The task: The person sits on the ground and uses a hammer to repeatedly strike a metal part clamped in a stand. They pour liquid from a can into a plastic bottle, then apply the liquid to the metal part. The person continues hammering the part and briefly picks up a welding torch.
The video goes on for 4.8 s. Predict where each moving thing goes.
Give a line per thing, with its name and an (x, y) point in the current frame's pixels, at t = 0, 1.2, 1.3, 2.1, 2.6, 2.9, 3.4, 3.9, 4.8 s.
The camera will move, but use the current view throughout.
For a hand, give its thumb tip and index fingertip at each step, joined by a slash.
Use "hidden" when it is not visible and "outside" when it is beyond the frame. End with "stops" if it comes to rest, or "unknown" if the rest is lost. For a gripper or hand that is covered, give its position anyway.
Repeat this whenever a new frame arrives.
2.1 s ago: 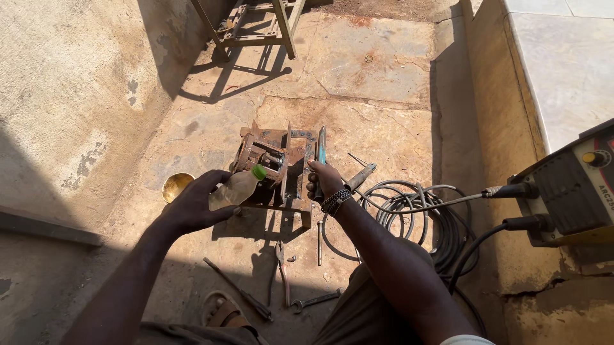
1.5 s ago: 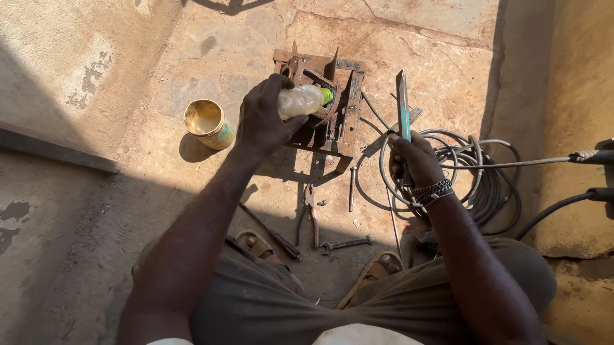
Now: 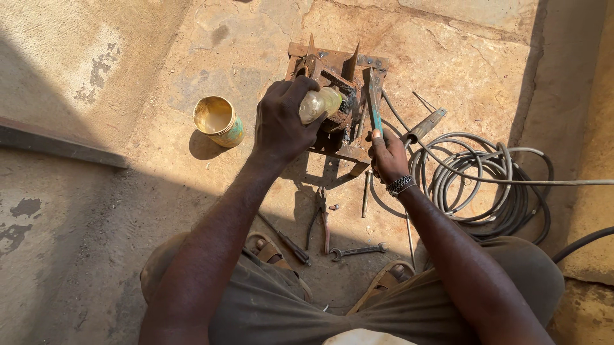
clear plastic bottle with green cap: (318, 104) (323, 94) (322, 94) (318, 91) (321, 90) (324, 91) (326, 90) stops
flat steel chisel with teal handle: (375, 117) (365, 108) (364, 106) (382, 98) (379, 92) (390, 94) (392, 93) (388, 98) (370, 109)
left hand: (324, 112)/(315, 90) (330, 99)/(315, 79) (329, 98)/(315, 79) (325, 95)/(311, 74) (328, 93)/(314, 72) (329, 94)/(315, 72) (332, 93)/(317, 71) stops
right hand: (374, 131)/(369, 141) (364, 113)/(363, 128) (363, 113)/(365, 131) (377, 108)/(368, 126) (374, 102)/(367, 123) (388, 97)/(376, 115) (388, 103)/(376, 122) (385, 106)/(371, 124) (367, 115)/(369, 133)

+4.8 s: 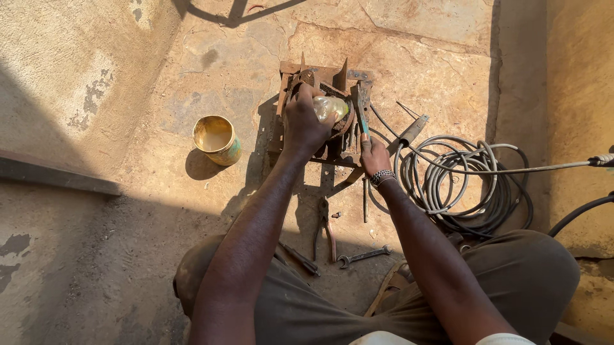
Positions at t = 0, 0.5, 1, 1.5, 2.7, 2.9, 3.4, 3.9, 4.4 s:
clear plastic bottle with green cap: (329, 109) (325, 104) (320, 100) (296, 87) (305, 93) (304, 95) (305, 95) (301, 95) (308, 96)
flat steel chisel with teal handle: (363, 124) (364, 127) (367, 124) (376, 95) (378, 98) (377, 110) (371, 109) (386, 89) (385, 93)
left hand: (333, 112)/(318, 95) (329, 108)/(314, 92) (327, 107)/(311, 86) (308, 91)/(283, 70) (312, 100)/(291, 79) (312, 104)/(291, 84) (312, 102)/(292, 83) (309, 102)/(289, 84) (316, 101)/(294, 83)
right hand: (361, 129)/(363, 147) (360, 132)/(361, 151) (364, 131)/(366, 143) (392, 104)/(381, 92) (395, 112)/(386, 102) (398, 115)/(384, 109) (385, 119)/(373, 106) (385, 111)/(377, 88) (389, 118)/(382, 97)

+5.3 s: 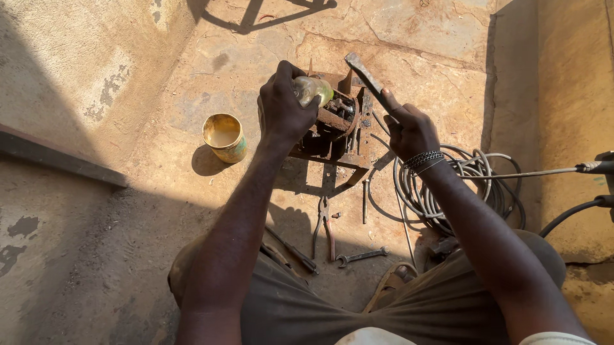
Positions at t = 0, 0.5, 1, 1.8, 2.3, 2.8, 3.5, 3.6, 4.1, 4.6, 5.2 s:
clear plastic bottle with green cap: (312, 92) (316, 91) (328, 97) (317, 85) (320, 90) (323, 89) (329, 92) (327, 91) (331, 92) stops
flat steel chisel with teal handle: (380, 95) (386, 93) (373, 99) (381, 110) (376, 117) (387, 94) (381, 119) (379, 106) (379, 116) (378, 86) (381, 89)
left hand: (319, 97)/(300, 78) (325, 98)/(306, 79) (334, 102)/(318, 82) (324, 91)/(306, 70) (326, 95)/(310, 74) (327, 95)/(313, 74) (335, 97)/(317, 77) (333, 96)/(317, 76) (336, 97)/(320, 77) stops
right hand: (387, 114)/(379, 92) (388, 117)/(384, 94) (381, 121)/(372, 97) (396, 123)/(388, 111) (391, 121)/(383, 115) (389, 118)/(382, 100) (388, 121)/(371, 97) (394, 119)/(379, 99) (390, 120)/(379, 106) (382, 116)/(371, 88) (387, 111)/(375, 88)

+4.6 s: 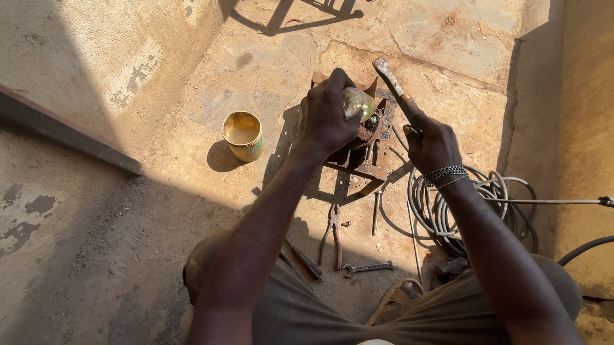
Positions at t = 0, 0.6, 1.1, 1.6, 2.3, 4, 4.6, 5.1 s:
clear plastic bottle with green cap: (356, 104) (357, 103) (358, 106) (355, 100) (362, 103) (344, 144) (349, 121) (359, 119)
flat steel chisel with teal handle: (402, 100) (405, 104) (408, 108) (400, 122) (404, 125) (383, 172) (392, 176) (413, 131)
left hand: (361, 110)/(350, 90) (361, 111)/(350, 88) (361, 112)/(351, 90) (358, 107)/(348, 85) (362, 109)/(351, 86) (357, 126)/(338, 107) (354, 130)/(338, 109) (363, 126)/(353, 107)
right hand: (403, 130)/(395, 101) (408, 126)/(399, 102) (412, 132)/(404, 106) (414, 131)/(411, 127) (405, 134)/(395, 119) (397, 195)/(393, 174) (400, 190)/(400, 178) (410, 147)/(417, 124)

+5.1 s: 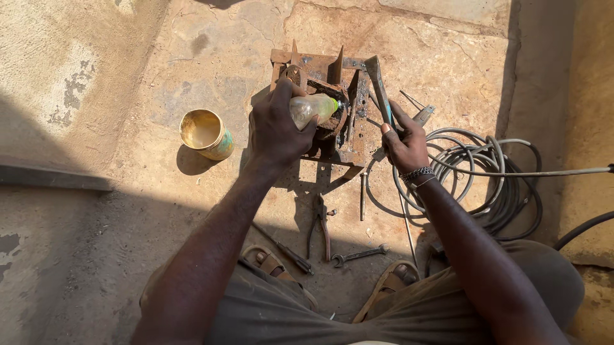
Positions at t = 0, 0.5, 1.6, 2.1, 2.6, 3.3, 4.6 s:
flat steel chisel with teal handle: (385, 107) (356, 117) (357, 113) (373, 105) (393, 100) (358, 107) (349, 110)
right hand: (383, 126)/(390, 98) (359, 119)/(376, 91) (361, 117)/(374, 90) (372, 113)/(393, 89) (368, 112)/(387, 87) (357, 115)/(368, 90) (360, 113)/(374, 88)

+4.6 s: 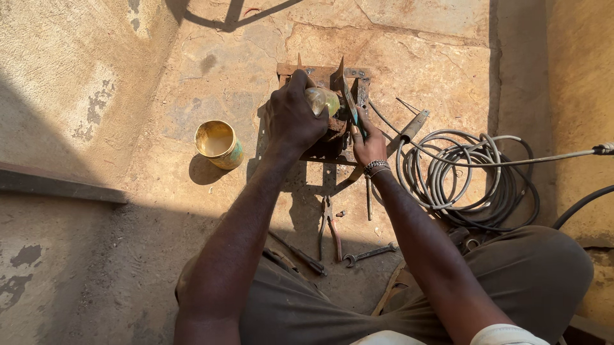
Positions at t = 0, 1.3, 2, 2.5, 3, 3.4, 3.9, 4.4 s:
clear plastic bottle with green cap: (321, 103) (322, 101) (322, 103) (318, 98) (309, 91) (315, 97) (322, 102) (337, 106)
flat steel chisel with teal handle: (353, 114) (389, 103) (358, 108) (351, 117) (388, 99) (381, 95) (380, 114) (373, 122)
left hand: (326, 106)/(311, 88) (325, 104)/(311, 87) (325, 107)/(311, 88) (319, 103)/(304, 84) (311, 94)/(295, 76) (319, 101)/(303, 83) (323, 107)/(312, 87) (335, 115)/(329, 93)
right hand: (364, 116)/(376, 92) (374, 115)/(387, 95) (357, 111)/(366, 88) (348, 121)/(354, 99) (397, 112)/(390, 95) (386, 113)/(380, 93) (393, 122)/(382, 109) (389, 130)/(374, 118)

